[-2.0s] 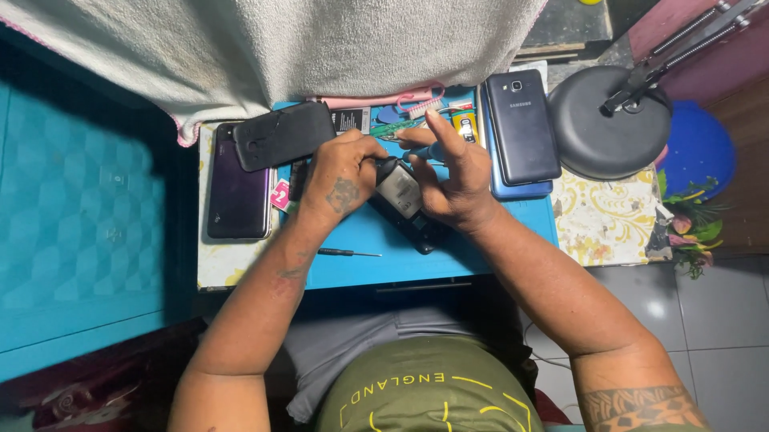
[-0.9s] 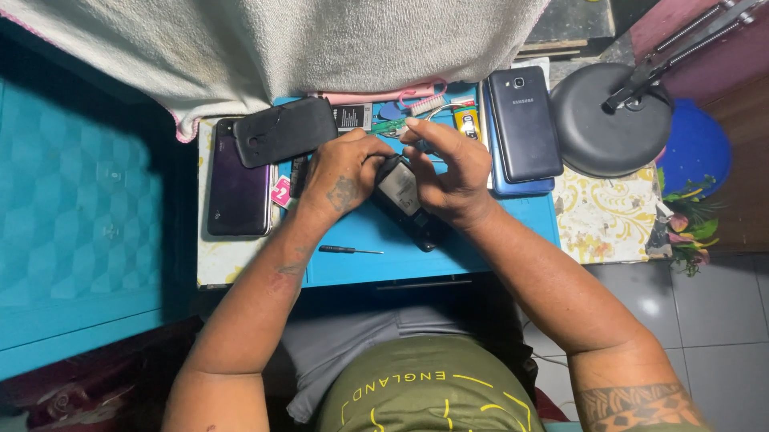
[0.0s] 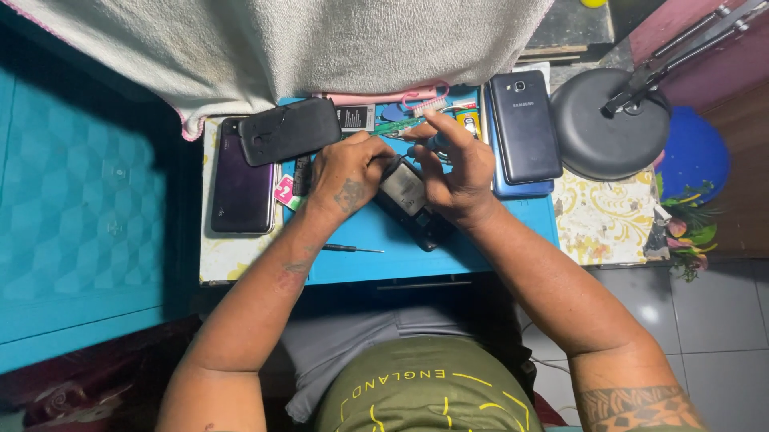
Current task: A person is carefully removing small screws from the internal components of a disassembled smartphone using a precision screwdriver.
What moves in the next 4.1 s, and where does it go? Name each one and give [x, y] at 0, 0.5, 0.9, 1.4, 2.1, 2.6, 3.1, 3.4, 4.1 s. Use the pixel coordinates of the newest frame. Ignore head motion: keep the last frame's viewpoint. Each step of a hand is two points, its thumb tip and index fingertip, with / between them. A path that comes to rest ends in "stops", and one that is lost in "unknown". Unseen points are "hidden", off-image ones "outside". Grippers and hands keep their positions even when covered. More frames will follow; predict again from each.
right hand: [423, 143]/[429, 112] [416, 144]/[414, 107] [414, 141]/[410, 112] [419, 143]/[415, 114] [416, 147]/[417, 112] [412, 142]/[407, 120] [423, 142]/[418, 100] [422, 141]/[414, 114] [421, 136]/[416, 105]

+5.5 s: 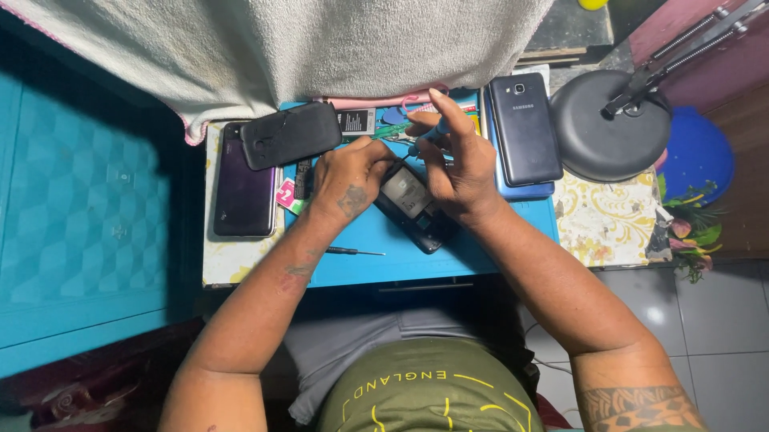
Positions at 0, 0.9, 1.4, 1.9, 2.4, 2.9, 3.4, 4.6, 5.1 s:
blue precision screwdriver: [430, 134] [430, 136] [428, 139] [425, 139] [414, 158] [408, 159] [408, 155] [415, 151] [416, 150]
left hand: [384, 160]/[386, 165] [382, 161]/[385, 164] [384, 160]/[389, 164] [386, 159]/[390, 162] [386, 162]/[391, 163] [392, 161]/[390, 163] [389, 162]/[392, 164] [402, 175]/[390, 166] [401, 174]/[389, 167]
right hand: [425, 139]/[437, 95] [425, 141]/[439, 95] [422, 146]/[433, 101] [418, 149]/[429, 100] [407, 155]/[397, 146] [405, 154]/[395, 143] [410, 155]/[397, 136] [414, 151]/[408, 121] [415, 153]/[410, 124]

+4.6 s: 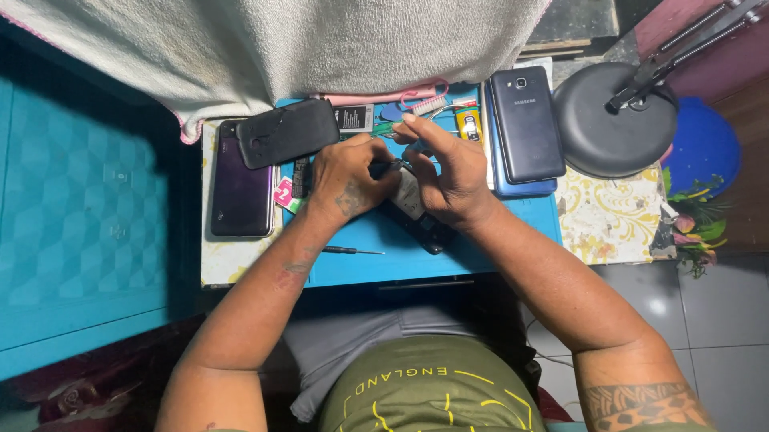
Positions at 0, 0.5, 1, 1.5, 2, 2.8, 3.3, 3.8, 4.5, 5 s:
blue precision screwdriver: [415, 149] [416, 148] [407, 151] [405, 145] [408, 143] [413, 146] [412, 138] [431, 129] [451, 119] [461, 113]
left hand: [401, 172]/[390, 162] [400, 171]/[389, 164] [402, 172]/[388, 167] [405, 174]/[386, 164] [398, 170]/[390, 163] [399, 171]/[390, 164] [400, 176]/[390, 162] [395, 170]/[394, 158] [394, 169]/[392, 159] [386, 161]/[390, 156]
right hand: [413, 148]/[407, 118] [415, 150]/[409, 121] [404, 156]/[396, 128] [402, 146]/[387, 117] [406, 144]/[391, 116] [408, 145]/[399, 124] [416, 139]/[412, 98] [432, 119]/[441, 86] [444, 109]/[460, 76] [455, 104]/[473, 70]

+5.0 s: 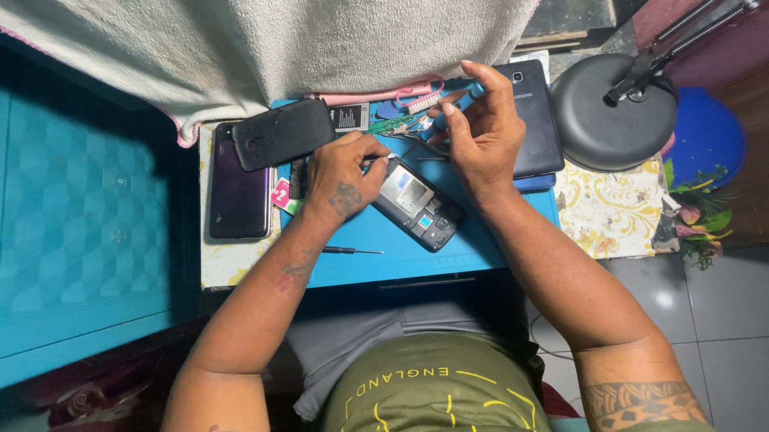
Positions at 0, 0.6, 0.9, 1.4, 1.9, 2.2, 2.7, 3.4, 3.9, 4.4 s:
blue precision screwdriver: [455, 109] [481, 100] [492, 99] [491, 98] [496, 97] [498, 97] [480, 108] [464, 130] stops
opened black smartphone: [416, 203] [416, 203] [416, 203] [421, 211] [417, 210] [403, 206] stops
black tweezers: [379, 157] [373, 149] [367, 136] hidden hidden hidden [392, 163] [395, 177] stops
left hand: [382, 159]/[387, 154] [375, 151]/[382, 146] [369, 138]/[371, 134] [413, 191]/[416, 172] [393, 176]/[406, 174] [377, 179]/[390, 171] [378, 169]/[385, 162] [385, 178]/[398, 175] stops
right hand: [449, 100]/[466, 66] [478, 89]/[501, 52] [487, 84]/[519, 45] [484, 85]/[516, 44] [491, 84]/[523, 41] [494, 83]/[525, 43] [472, 97]/[498, 54] [459, 120]/[481, 81] [459, 121]/[477, 81] [453, 123]/[470, 86]

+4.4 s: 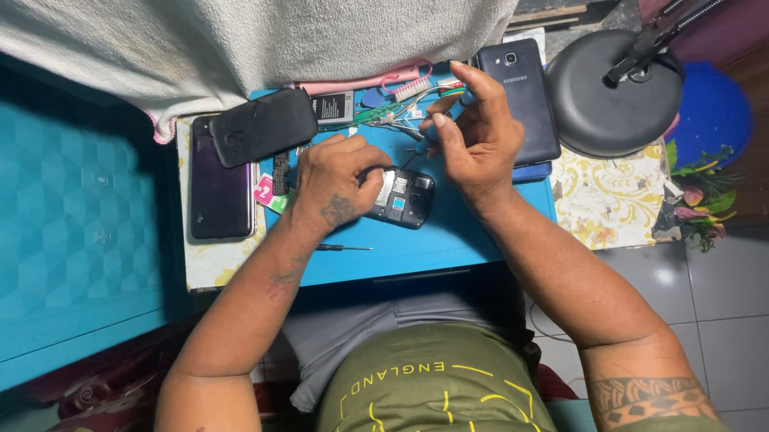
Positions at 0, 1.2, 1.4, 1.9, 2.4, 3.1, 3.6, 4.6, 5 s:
blue precision screwdriver: [446, 122] [420, 159] [421, 158] [417, 159] [418, 159] [413, 164] [413, 166] [406, 168] [406, 169]
left hand: [373, 168]/[387, 166] [385, 171]/[391, 172] [384, 173]/[387, 174] [385, 174]/[384, 175] [384, 174]/[386, 174] [381, 174]/[383, 180] [382, 179]/[386, 181] [388, 179]/[385, 183] [393, 184]/[386, 183]
right hand: [440, 111]/[457, 70] [422, 166]/[417, 136] [422, 163]/[419, 130] [415, 161]/[412, 134] [419, 164]/[416, 132] [412, 162]/[405, 144] [414, 163]/[403, 150] [408, 169]/[393, 158] [404, 168]/[388, 158]

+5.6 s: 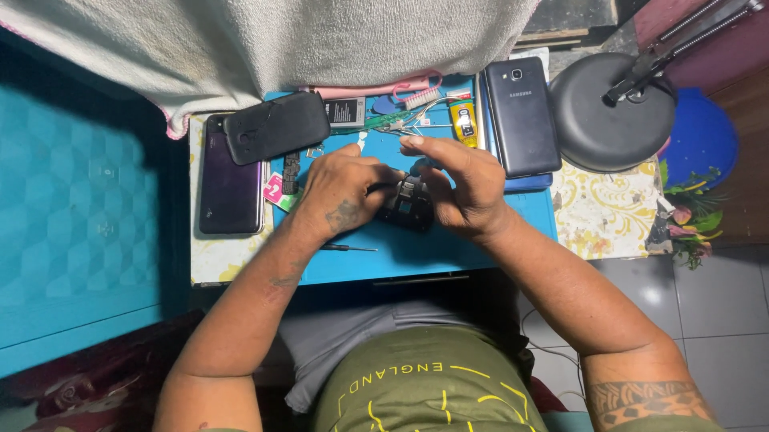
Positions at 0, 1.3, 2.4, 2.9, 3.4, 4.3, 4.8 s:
blue precision screwdriver: [422, 166] [428, 162] [437, 158] [462, 144] [460, 137] stops
left hand: [398, 190]/[393, 188] [388, 185]/[379, 194] [388, 189]/[391, 188] [391, 181]/[396, 171] stops
right hand: [424, 165]/[412, 143] [425, 164]/[418, 145] [434, 158]/[436, 124] [464, 139]/[482, 100] [463, 129]/[482, 85] stops

